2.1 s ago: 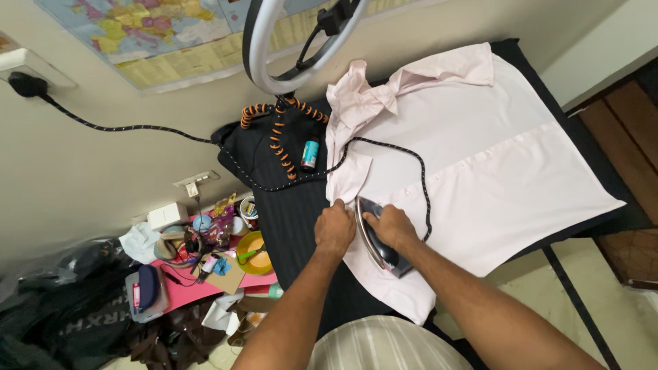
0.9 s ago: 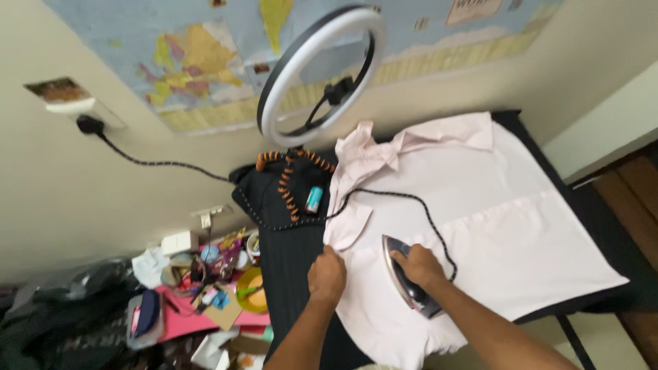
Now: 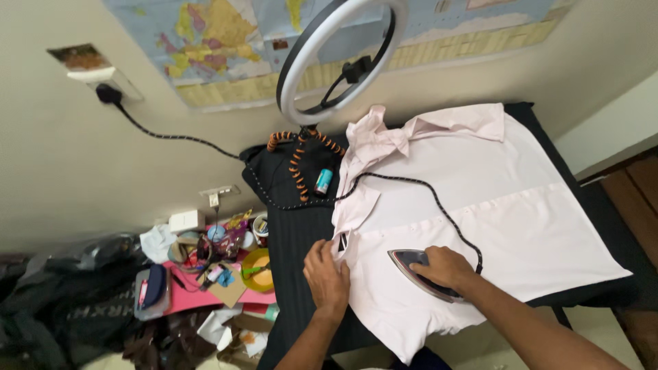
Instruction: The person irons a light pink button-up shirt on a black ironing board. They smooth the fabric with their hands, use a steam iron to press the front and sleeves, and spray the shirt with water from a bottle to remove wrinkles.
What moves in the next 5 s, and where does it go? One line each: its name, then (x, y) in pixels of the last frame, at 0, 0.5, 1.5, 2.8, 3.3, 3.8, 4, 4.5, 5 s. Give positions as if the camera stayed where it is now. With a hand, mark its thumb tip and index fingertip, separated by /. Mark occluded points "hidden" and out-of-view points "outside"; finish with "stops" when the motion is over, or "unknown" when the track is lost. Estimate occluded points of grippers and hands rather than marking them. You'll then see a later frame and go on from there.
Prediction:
steam iron: (424, 273) (412, 277) (402, 278) (416, 295) (415, 301) (407, 310) (390, 308) (379, 308) (384, 312)
light pink button-up shirt: (468, 218) (455, 212) (461, 219) (463, 222) (461, 224) (456, 226) (453, 225) (448, 226) (447, 227)
left hand: (344, 264)/(330, 241) (335, 263)/(323, 270) (349, 274)/(324, 270) (382, 333)/(371, 332) (385, 342)/(381, 343) stops
right hand: (412, 269)/(430, 266) (403, 294)/(409, 277) (388, 288)/(401, 279) (413, 317)/(418, 293) (416, 324)/(419, 298) (407, 332)/(414, 308) (382, 328)/(393, 307) (368, 325)/(383, 306) (370, 325)/(387, 308)

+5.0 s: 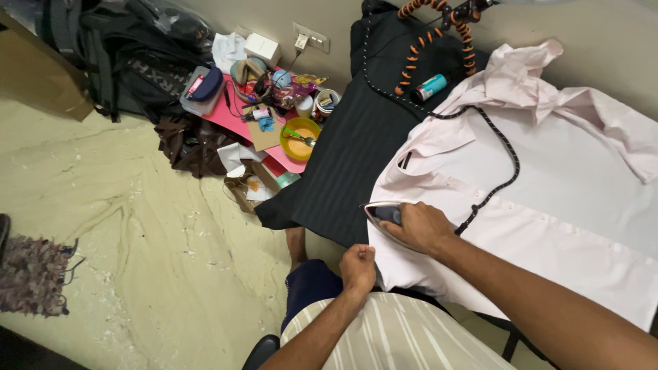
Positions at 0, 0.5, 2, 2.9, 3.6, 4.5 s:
steam iron: (404, 223) (411, 222) (433, 222) (431, 207) (426, 211) (450, 229)
light pink button-up shirt: (524, 206) (531, 199) (541, 201) (541, 200) (534, 200) (534, 208)
left hand: (373, 246)/(371, 249) (353, 208)/(350, 203) (394, 157)/(400, 152) (397, 159)/(390, 156) (396, 158)/(389, 153) (374, 233)/(369, 237)
right hand: (384, 222)/(408, 223) (396, 217)/(418, 220) (415, 221)/(437, 225) (411, 200)/(431, 211) (405, 204)/(426, 214) (433, 234)/(450, 230)

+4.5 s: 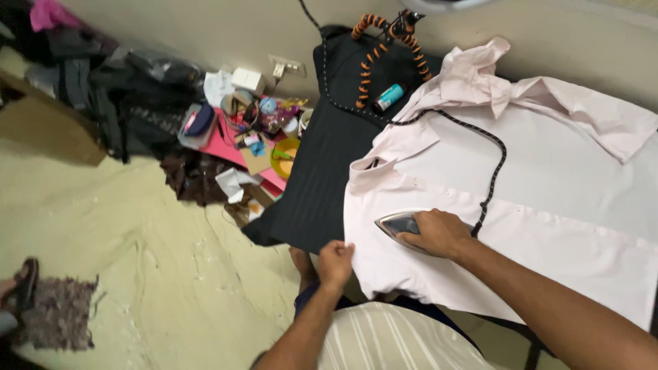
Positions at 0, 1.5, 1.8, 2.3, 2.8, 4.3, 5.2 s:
steam iron: (416, 231) (431, 252) (501, 250) (505, 241) (507, 231) (473, 217) (472, 219)
left hand: (352, 243)/(348, 247) (348, 259)/(335, 255) (342, 258)/(330, 251) (341, 250)/(341, 252) (344, 249)/(338, 250) (324, 222)/(321, 231) (293, 128)/(290, 132)
right hand: (399, 238)/(418, 233) (412, 262)/(431, 253) (481, 246)/(504, 248) (486, 229)/(507, 236) (493, 201)/(512, 221) (470, 198)/(476, 217) (452, 229)/(464, 227)

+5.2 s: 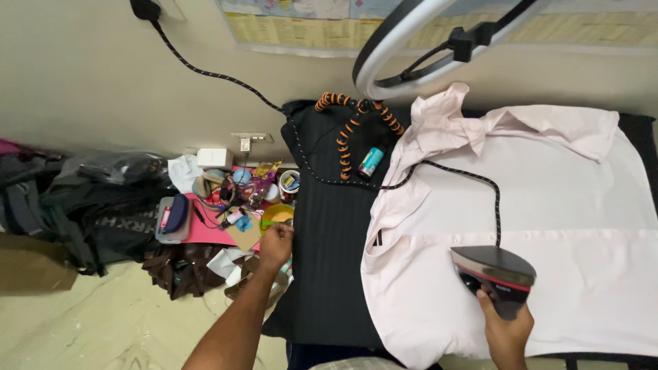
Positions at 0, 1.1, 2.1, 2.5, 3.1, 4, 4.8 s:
steam iron: (496, 277) (493, 291) (574, 260) (648, 247) (592, 278) (531, 281) (550, 294)
ring light's black inline switch: hidden (284, 190) (288, 194) (313, 213) (328, 215) (318, 215) (304, 209)
left hand: (290, 228)/(288, 231) (283, 195)/(289, 194) (287, 206)/(283, 197) (307, 221)/(306, 212) (324, 220)/(322, 214) (316, 221)/(316, 216) (300, 216)/(298, 208)
right hand: (481, 293)/(491, 287) (478, 303)/(479, 307) (563, 280)/(570, 276) (636, 258)/(645, 251) (591, 301)/(604, 290) (511, 262)/(532, 275) (535, 266)/(554, 288)

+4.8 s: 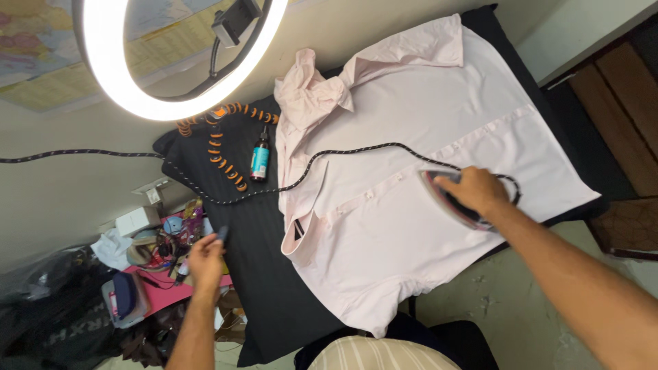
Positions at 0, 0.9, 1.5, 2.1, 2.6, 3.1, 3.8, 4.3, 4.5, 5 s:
steam iron: (458, 199) (421, 216) (431, 219) (455, 197) (474, 174) (476, 177) (512, 163) (518, 170) (524, 174) (525, 164)
left hand: (219, 243)/(215, 236) (372, 216)/(359, 192) (338, 207)/(337, 203) (336, 208)/(335, 203) (337, 209)/(335, 205) stops
right hand: (434, 183)/(461, 192) (397, 201)/(420, 206) (407, 206)/(430, 209) (435, 186)/(457, 187) (451, 157)/(478, 170) (453, 160)/(478, 173) (491, 150)/(517, 161) (493, 157)/(517, 162) (501, 160)/(523, 165) (503, 157)/(525, 155)

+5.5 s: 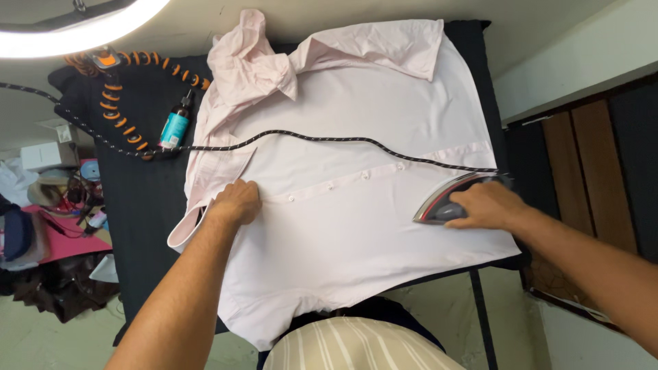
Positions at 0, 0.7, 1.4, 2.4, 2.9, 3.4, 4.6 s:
steam iron: (460, 201) (458, 177) (451, 180) (447, 178) (453, 185) (422, 189) (456, 186)
left hand: (253, 199)/(251, 197) (252, 207)/(248, 203) (250, 203)/(250, 200) (244, 211)/(242, 203) (247, 210)/(244, 205) (244, 222)/(238, 217) (253, 211)/(247, 206)
right hand: (450, 227)/(464, 210) (452, 199)/(465, 185) (447, 202)/(454, 177) (456, 191)/(457, 167) (445, 194)/(465, 192) (401, 197)/(429, 193) (441, 206)/(463, 190)

